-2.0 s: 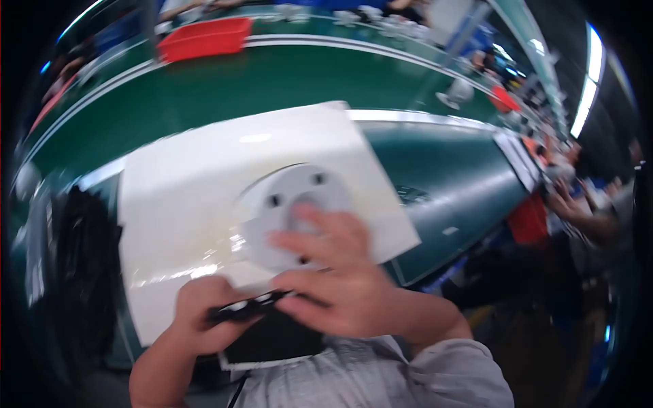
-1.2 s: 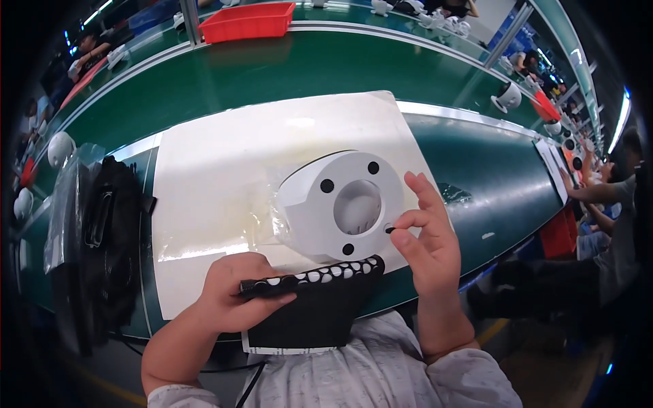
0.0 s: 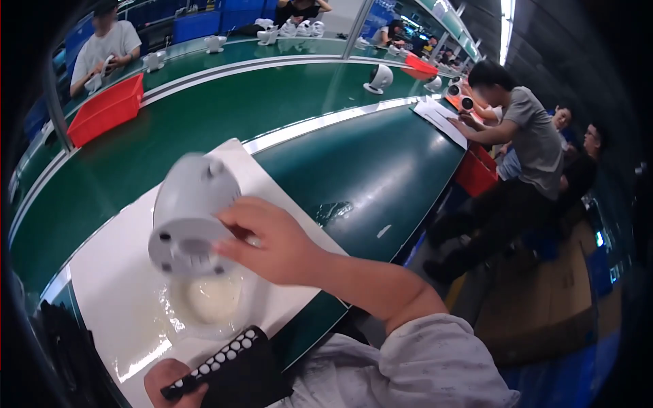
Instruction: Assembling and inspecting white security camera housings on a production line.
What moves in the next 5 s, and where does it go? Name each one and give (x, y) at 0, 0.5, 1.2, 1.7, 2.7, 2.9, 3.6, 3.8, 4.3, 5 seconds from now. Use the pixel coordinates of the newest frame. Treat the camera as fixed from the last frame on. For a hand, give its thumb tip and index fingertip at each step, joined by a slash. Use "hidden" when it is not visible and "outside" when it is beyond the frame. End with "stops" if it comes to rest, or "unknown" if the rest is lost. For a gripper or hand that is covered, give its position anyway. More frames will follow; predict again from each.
white security camera housing: (196, 214) (197, 117) (257, 96) stops
black sheet of adhesive pads: (235, 375) (222, 366) (196, 352) (203, 359) (196, 360) (192, 359) (183, 356) (180, 355) (173, 352) (173, 349)
left hand: (204, 386)/(187, 380) (185, 378)/(172, 358) (155, 351)/(145, 333) (167, 351)/(149, 329) (160, 354)/(143, 330) (158, 354)/(139, 329) unknown
right hand: (220, 246)/(219, 231) (194, 161)/(197, 157) (210, 228)/(202, 217) (214, 222)/(205, 213) unknown

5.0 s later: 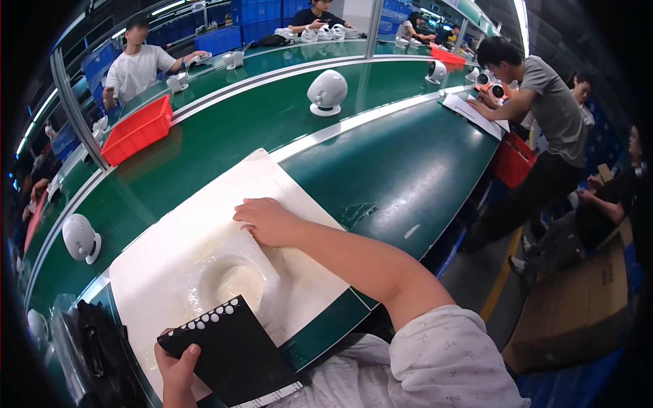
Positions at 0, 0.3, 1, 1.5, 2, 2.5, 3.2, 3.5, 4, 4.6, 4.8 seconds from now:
white security camera housing: (81, 239) (81, 239) (81, 239) (81, 239) (81, 239) (81, 239) (81, 239) (108, 203) (149, 276) (215, 301) (215, 301)
black sheet of adhesive pads: (231, 354) (229, 353) (227, 353) (227, 355) (224, 355) (231, 355) (225, 357) (219, 358) (224, 370) (235, 377) (236, 374)
left hand: (196, 349)/(178, 324) (196, 348)/(178, 324) (193, 344)/(181, 333) (194, 349)/(179, 326) (192, 349)/(175, 326) (200, 346)/(191, 335) (208, 345)/(200, 321) (209, 346)/(206, 326) (209, 367)/(205, 344) (219, 370)/(216, 352) (220, 368)/(216, 356)

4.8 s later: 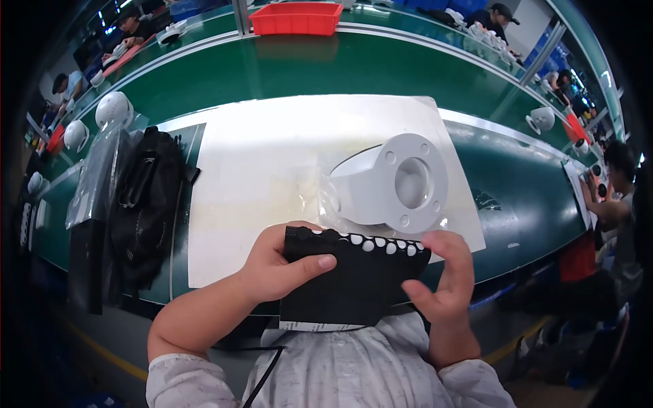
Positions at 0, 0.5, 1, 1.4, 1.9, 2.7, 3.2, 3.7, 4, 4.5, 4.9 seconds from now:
black sheet of adhesive pads: (347, 277) (335, 287) (324, 299) (318, 301) (344, 287) (345, 286) (344, 289) (347, 289) (349, 288) (349, 284) (341, 288)
left hand: (331, 262)/(333, 245) (333, 270)/(328, 265) (338, 284)/(339, 274) (336, 285)/(342, 273) (338, 279)/(339, 264) (338, 272)/(328, 263) (343, 276)/(337, 265) (340, 275)/(338, 260) (343, 272)/(333, 263) stops
right hand: (412, 273)/(439, 240) (383, 266)/(391, 254) (366, 270)/(369, 246) (345, 292)/(354, 261) (434, 154)/(470, 95) (418, 163)/(437, 98) (411, 166)/(413, 122) (423, 205)/(425, 187) (410, 225)/(414, 219) (410, 252)/(413, 226) (385, 261)/(386, 241)

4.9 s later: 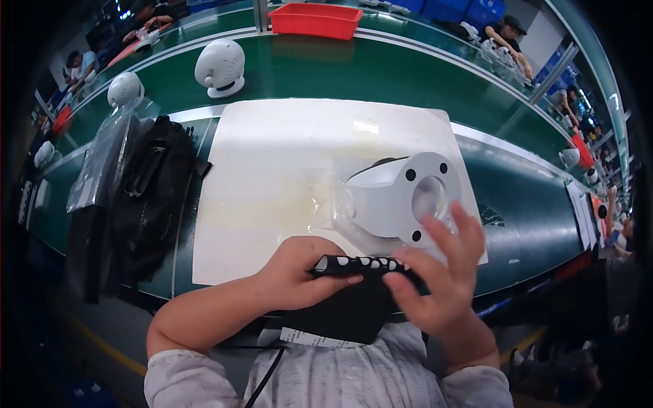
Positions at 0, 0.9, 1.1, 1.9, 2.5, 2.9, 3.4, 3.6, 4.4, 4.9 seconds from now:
white security camera housing: (402, 200) (402, 200) (402, 200) (416, 73) (435, 78) stops
white security camera housing: (220, 67) (220, 67) (220, 67) (220, 67) (300, 51) (388, 164) (402, 193) stops
black sheet of adhesive pads: (349, 298) (354, 296) (356, 295) (350, 282) (349, 281) (356, 294) (366, 290) (365, 288) (353, 297) (358, 296)
left hand: (353, 280)/(340, 275) (348, 279)/(334, 274) (351, 280)/(341, 273) (350, 266)/(348, 253) (351, 264)/(353, 246) (346, 286)/(334, 275) (353, 280)/(349, 267) (347, 279)/(343, 266) (342, 282)/(341, 273) (345, 281)/(343, 272)
right hand: (397, 274)/(400, 255) (455, 239)/(454, 233) (458, 239)/(464, 219) (399, 95)/(401, 96) (319, 88)/(322, 73) (452, 150)/(439, 149) (399, 291)/(425, 266) (404, 283)/(416, 273) (409, 277)/(445, 251) (459, 171)/(507, 118)

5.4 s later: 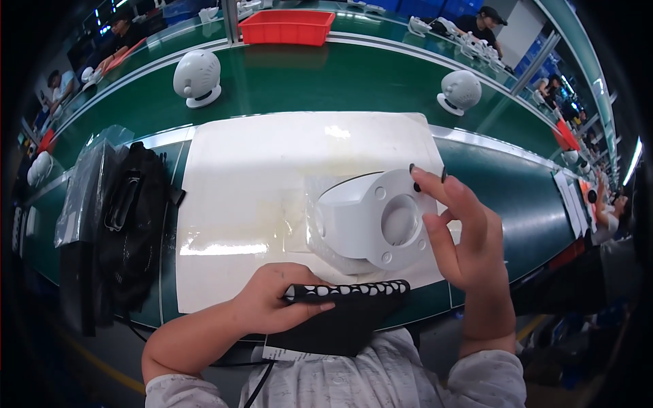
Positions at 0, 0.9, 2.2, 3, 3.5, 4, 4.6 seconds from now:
right hand: (433, 216)/(448, 168) (415, 213)/(400, 177) (397, 275)/(400, 256) (397, 290)/(404, 289) (387, 297)/(397, 297) (435, 244)/(434, 245) (437, 251)/(435, 250)

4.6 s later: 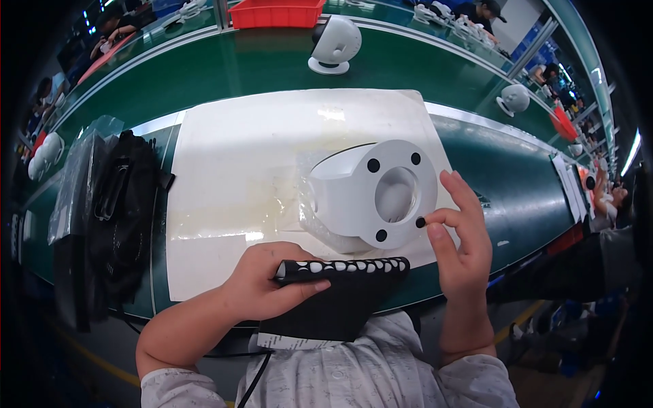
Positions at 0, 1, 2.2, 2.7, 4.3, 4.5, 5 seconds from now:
white security camera housing: (372, 194) (436, 68) (477, 79) stops
white security camera housing: (336, 45) (336, 45) (360, 189) stops
black sheet of adhesive pads: (331, 300) (325, 289) stops
left hand: (320, 286)/(313, 276) (314, 280)/(314, 265) (306, 279)/(301, 266) (313, 277)/(309, 259) (315, 281)/(307, 269) (317, 279)/(306, 269) (320, 276)/(300, 268)
right hand: (434, 226)/(431, 224) (425, 96)/(423, 90) (412, 181)/(408, 168) (373, 268)/(388, 251) (420, 155)/(454, 99) (420, 183)/(423, 140) (383, 161)/(386, 99)

